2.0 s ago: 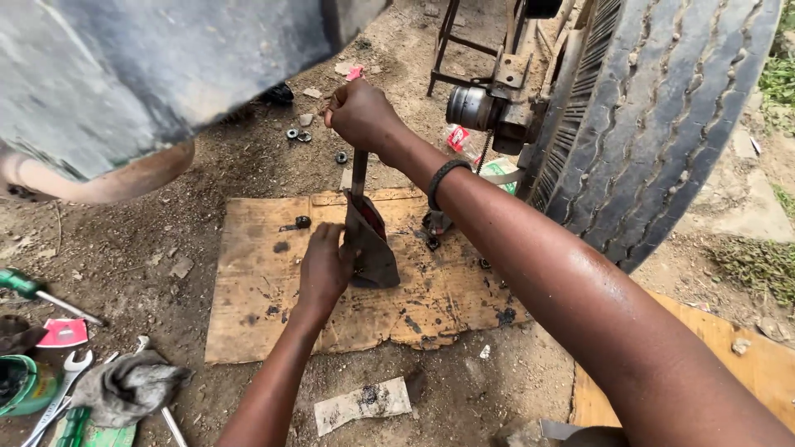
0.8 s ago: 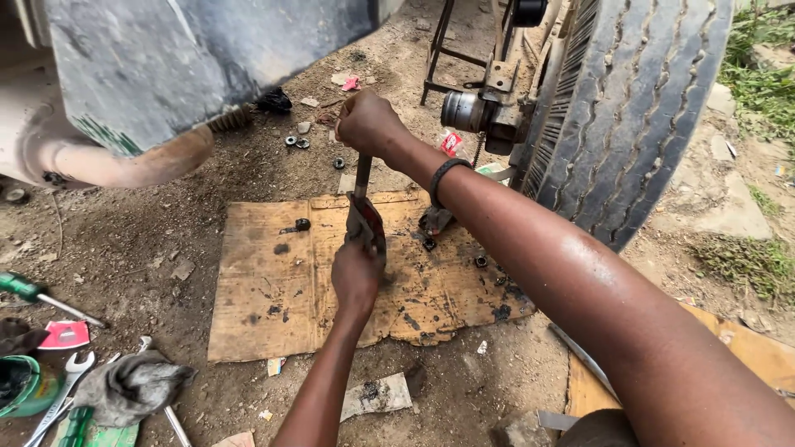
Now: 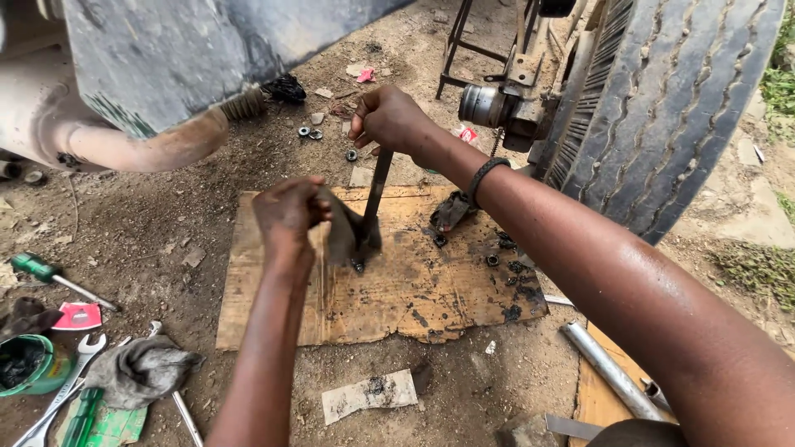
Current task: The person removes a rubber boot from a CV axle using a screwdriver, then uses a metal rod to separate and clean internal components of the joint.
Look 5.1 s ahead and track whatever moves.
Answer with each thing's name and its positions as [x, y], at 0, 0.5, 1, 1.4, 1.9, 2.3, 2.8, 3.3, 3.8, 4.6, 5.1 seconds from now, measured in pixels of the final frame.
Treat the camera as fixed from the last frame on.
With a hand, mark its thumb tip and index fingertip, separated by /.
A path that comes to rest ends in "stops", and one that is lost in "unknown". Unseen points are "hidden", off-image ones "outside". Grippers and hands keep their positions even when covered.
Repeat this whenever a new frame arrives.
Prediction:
dark metal axle shaft: [378, 186] [371, 170] [363, 169] [375, 173] [374, 173] [369, 176] [368, 178] [370, 177] [379, 186] [394, 164] [378, 167]
dark greasy rag with red patch: [347, 232] [369, 208] [367, 202] [376, 207] [368, 208] [363, 212] [351, 220] [350, 232] [342, 234] [394, 232] [383, 225]
left hand: [313, 187]/[319, 184] [369, 187]/[357, 168] [369, 183]/[369, 181] [376, 189]/[372, 184] [376, 192]/[369, 184] [372, 198]/[366, 191] [368, 204]/[363, 201] [367, 222]/[358, 208] [357, 267]/[355, 245] [396, 182]/[399, 181] [384, 186]/[377, 188]
right hand: [361, 125]/[356, 133] [354, 118]/[342, 122] [328, 115]/[320, 122] [352, 109]/[356, 94] [361, 84]/[350, 79] [352, 100]/[350, 91] [354, 101]/[348, 89] [355, 98]/[351, 91] [374, 108]/[374, 112] [387, 105]/[390, 109] [368, 101]/[368, 107]

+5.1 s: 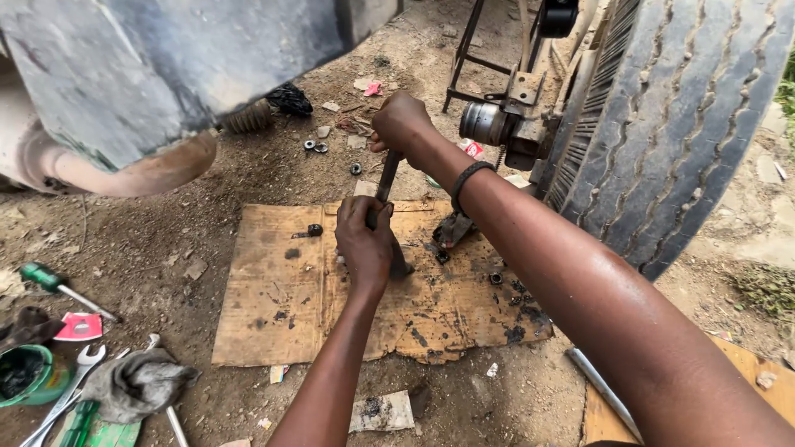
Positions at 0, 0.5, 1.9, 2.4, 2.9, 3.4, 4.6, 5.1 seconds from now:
dark metal axle shaft: [384, 189] [407, 201] [407, 200] [400, 210] [402, 195] [408, 193] [379, 217] [388, 200]
dark greasy rag with red patch: [388, 248] [400, 257] [399, 233] [391, 269] [386, 245] [395, 213] [386, 280] [364, 250]
left hand: [389, 208]/[382, 210] [401, 220]/[399, 224] [392, 230]/[397, 227] [361, 275]/[366, 268] [384, 221]/[375, 205] [410, 222]/[402, 219] [348, 294]/[343, 289] [352, 213]/[352, 217]
right hand: [376, 122]/[376, 127] [413, 129]/[409, 134] [413, 130]/[408, 131] [407, 131]/[404, 142] [392, 106]/[416, 145] [401, 165]/[429, 165] [362, 168]/[397, 161] [348, 115]/[409, 151]

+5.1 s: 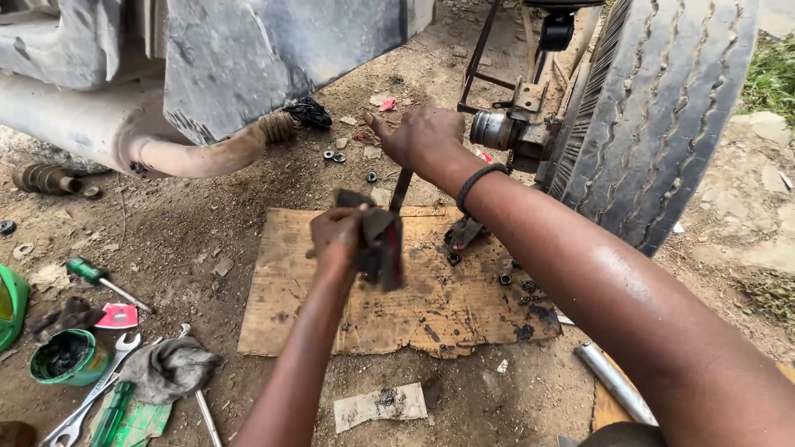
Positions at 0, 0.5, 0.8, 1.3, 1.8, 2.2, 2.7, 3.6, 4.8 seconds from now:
dark metal axle shaft: [399, 196] [397, 186] [417, 198] [407, 207] [419, 197] [415, 207] [421, 197] [421, 207] [446, 233]
dark greasy rag with red patch: [375, 243] [407, 215] [415, 230] [384, 268] [414, 230] [397, 270] [417, 237] [415, 241] [382, 268]
flat metal scraper blade: [568, 442] [568, 442] [568, 442] [568, 442] [568, 442] [568, 442] [568, 442] [568, 442] [616, 394]
left hand: [365, 209]/[365, 213] [399, 209]/[395, 194] [400, 225]/[406, 206] [379, 261]/[384, 254] [406, 221]/[409, 216] [384, 254]/[388, 252] [404, 216]/[407, 216] [398, 223]/[401, 224] [548, 380]/[555, 375]
right hand: [364, 119]/[418, 152] [370, 171]/[416, 161] [404, 175]/[442, 169] [398, 164]/[438, 160] [412, 164]/[454, 163] [413, 162]/[448, 168] [412, 163]/[441, 166] [421, 160]/[456, 163] [458, 212]/[483, 183]

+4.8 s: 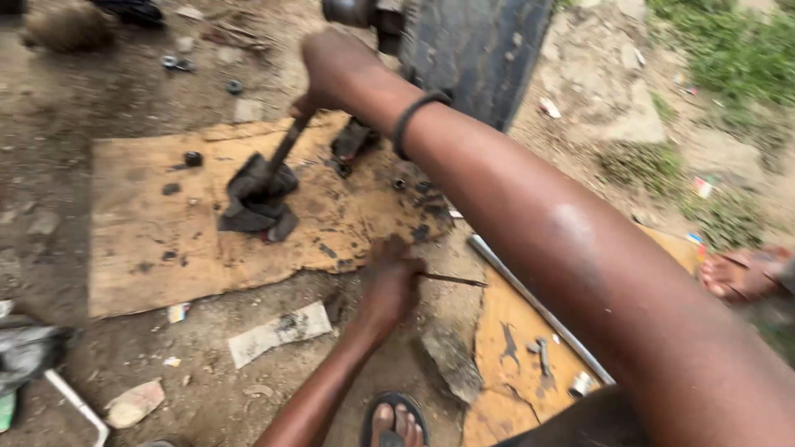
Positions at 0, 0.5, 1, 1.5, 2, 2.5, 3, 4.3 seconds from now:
dark metal axle shaft: [287, 143] [274, 136] [273, 145] [277, 151] [276, 156] [279, 153] [279, 154] [246, 167]
flat metal scraper blade: [450, 279] [169, 208] [220, 155] [196, 187] [213, 180] [244, 194] [245, 166] [165, 181]
left hand: [414, 281]/[420, 275] [190, 200]/[200, 189] [248, 184]/[252, 153] [238, 200]/[244, 174] [263, 200]/[249, 163] [266, 210]/[273, 212] [267, 200]/[266, 189] [210, 205]/[223, 208]
right hand: [297, 115]/[322, 77] [278, 104]/[309, 97] [291, 131]/[316, 125] [312, 129]/[312, 126] [310, 137]/[323, 136] [305, 130]/[313, 133] [310, 152]/[304, 146] [295, 160]/[304, 157]

